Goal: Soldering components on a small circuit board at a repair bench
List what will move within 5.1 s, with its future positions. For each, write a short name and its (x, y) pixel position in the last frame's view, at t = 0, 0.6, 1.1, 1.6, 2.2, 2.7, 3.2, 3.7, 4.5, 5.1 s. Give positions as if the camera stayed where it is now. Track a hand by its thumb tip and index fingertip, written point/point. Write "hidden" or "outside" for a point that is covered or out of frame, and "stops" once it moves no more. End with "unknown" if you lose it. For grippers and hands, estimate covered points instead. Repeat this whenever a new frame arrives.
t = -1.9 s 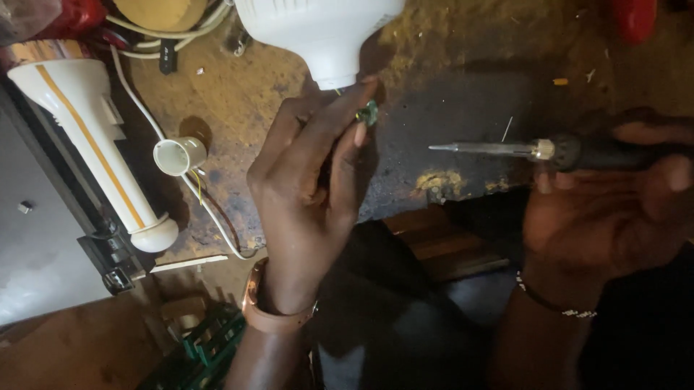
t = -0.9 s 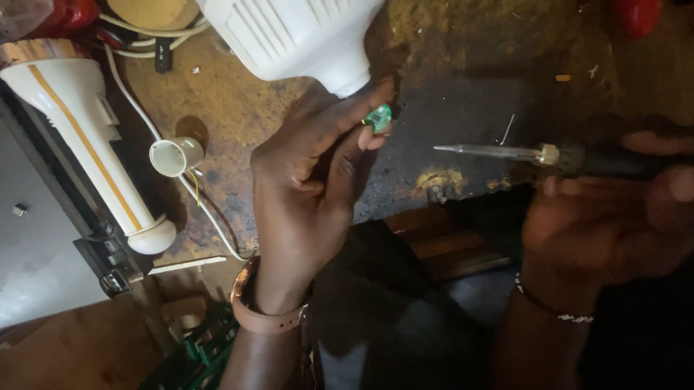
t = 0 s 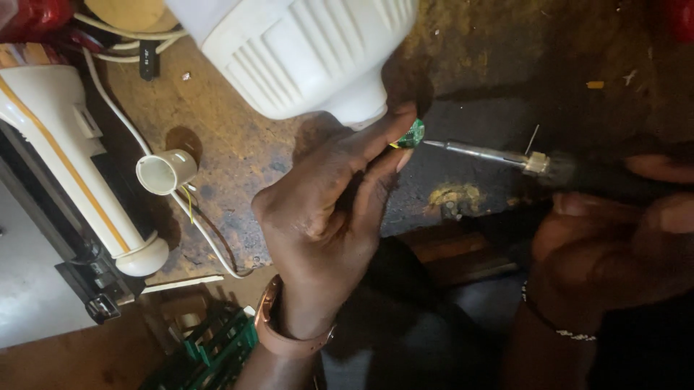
right hand: (691, 229)/(645, 169) (674, 212)/(617, 189) (657, 211)/(627, 191) (683, 206)/(611, 196) (690, 218)/(634, 184) (691, 216)/(633, 174) (692, 216)/(637, 173) (686, 212)/(638, 178) (684, 218)/(636, 176) (691, 215)/(629, 178)

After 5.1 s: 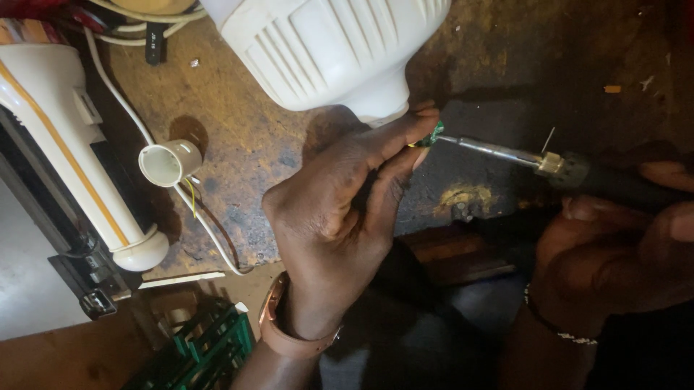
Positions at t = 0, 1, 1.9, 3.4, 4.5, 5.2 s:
right hand: outside/(638, 184) outside/(647, 179) outside/(653, 181) outside/(654, 185) outside/(652, 183) (691, 229)/(629, 212)

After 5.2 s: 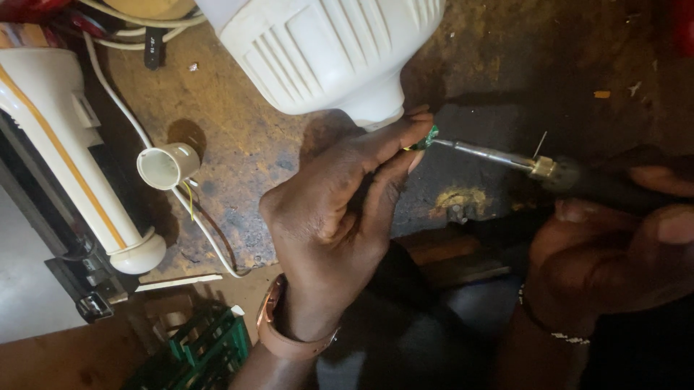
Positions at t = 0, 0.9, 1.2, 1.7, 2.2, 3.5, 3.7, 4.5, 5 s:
soldering iron with black handle: (564, 173) (564, 173) (567, 173) (565, 175) (573, 170) (559, 169) (560, 170) (608, 174) (607, 174)
right hand: (677, 232)/(619, 216) (674, 251)/(643, 186) outside/(636, 186) outside/(641, 185) (665, 207)/(665, 202) outside/(632, 187) outside/(633, 186) (688, 241)/(650, 182) outside/(644, 183)

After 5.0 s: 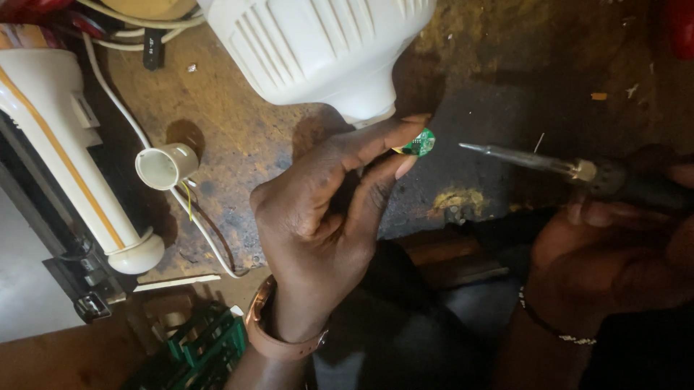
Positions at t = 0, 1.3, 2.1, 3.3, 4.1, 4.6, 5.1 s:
soldering iron with black handle: (603, 177) (617, 154) (613, 153) (622, 172) (582, 174) stops
right hand: outside/(639, 186) outside/(626, 181) outside/(663, 174) outside outside/(664, 184) outside/(654, 180) outside/(650, 187)

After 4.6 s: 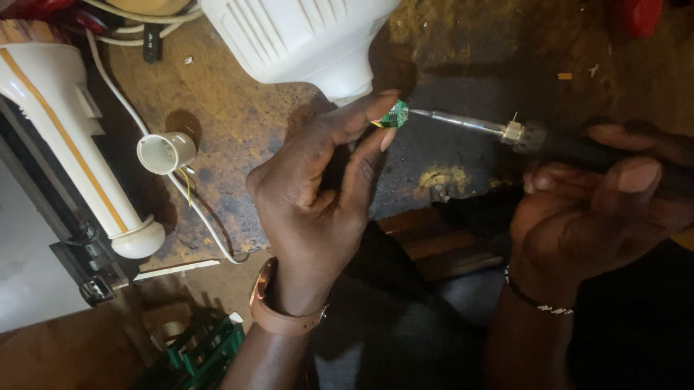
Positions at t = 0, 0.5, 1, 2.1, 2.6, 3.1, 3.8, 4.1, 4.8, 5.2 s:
soldering iron with black handle: (545, 141) (544, 141) (542, 142) (542, 141) (545, 142) (541, 143) (544, 141) (545, 141) (616, 95) (649, 96)
large white LED bulb: (301, 26) (300, 23) (301, 25) (301, 23) (301, 23) (301, 24) (302, 23) (301, 23) (298, 17) outside
right hand: (654, 176)/(608, 145) (648, 168)/(606, 152) (647, 167)/(606, 152) (647, 168)/(606, 151) (655, 169)/(608, 153) (648, 172)/(609, 151) (649, 172)/(590, 174) (648, 172)/(579, 178) outside/(681, 141) outside

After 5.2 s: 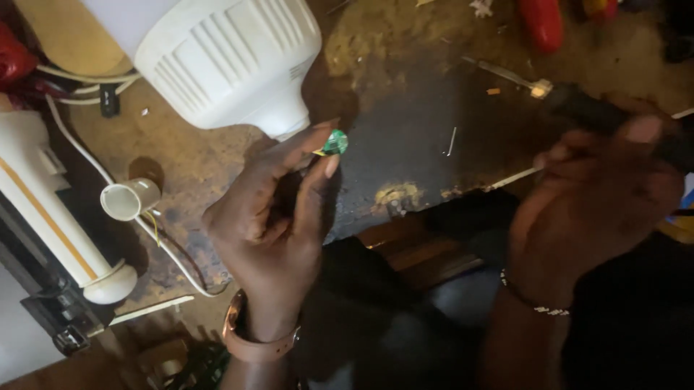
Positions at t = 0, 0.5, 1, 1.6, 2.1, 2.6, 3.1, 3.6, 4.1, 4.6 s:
soldering iron with black handle: (569, 101) (592, 137) (573, 156) (568, 154) (570, 154) (568, 156) (586, 142) (568, 149) stops
large white LED bulb: (219, 52) (220, 39) (224, 37) (223, 39) (222, 41) (222, 41) (223, 42) (221, 45) (220, 49) (219, 52)
right hand: (657, 128)/(619, 111) outside/(658, 141) (658, 142)/(630, 156) (661, 141)/(637, 150) (670, 150)/(650, 152) (655, 143)/(639, 150) outside/(647, 141) (667, 139)/(643, 149) (672, 150)/(635, 147) (677, 161)/(642, 156)

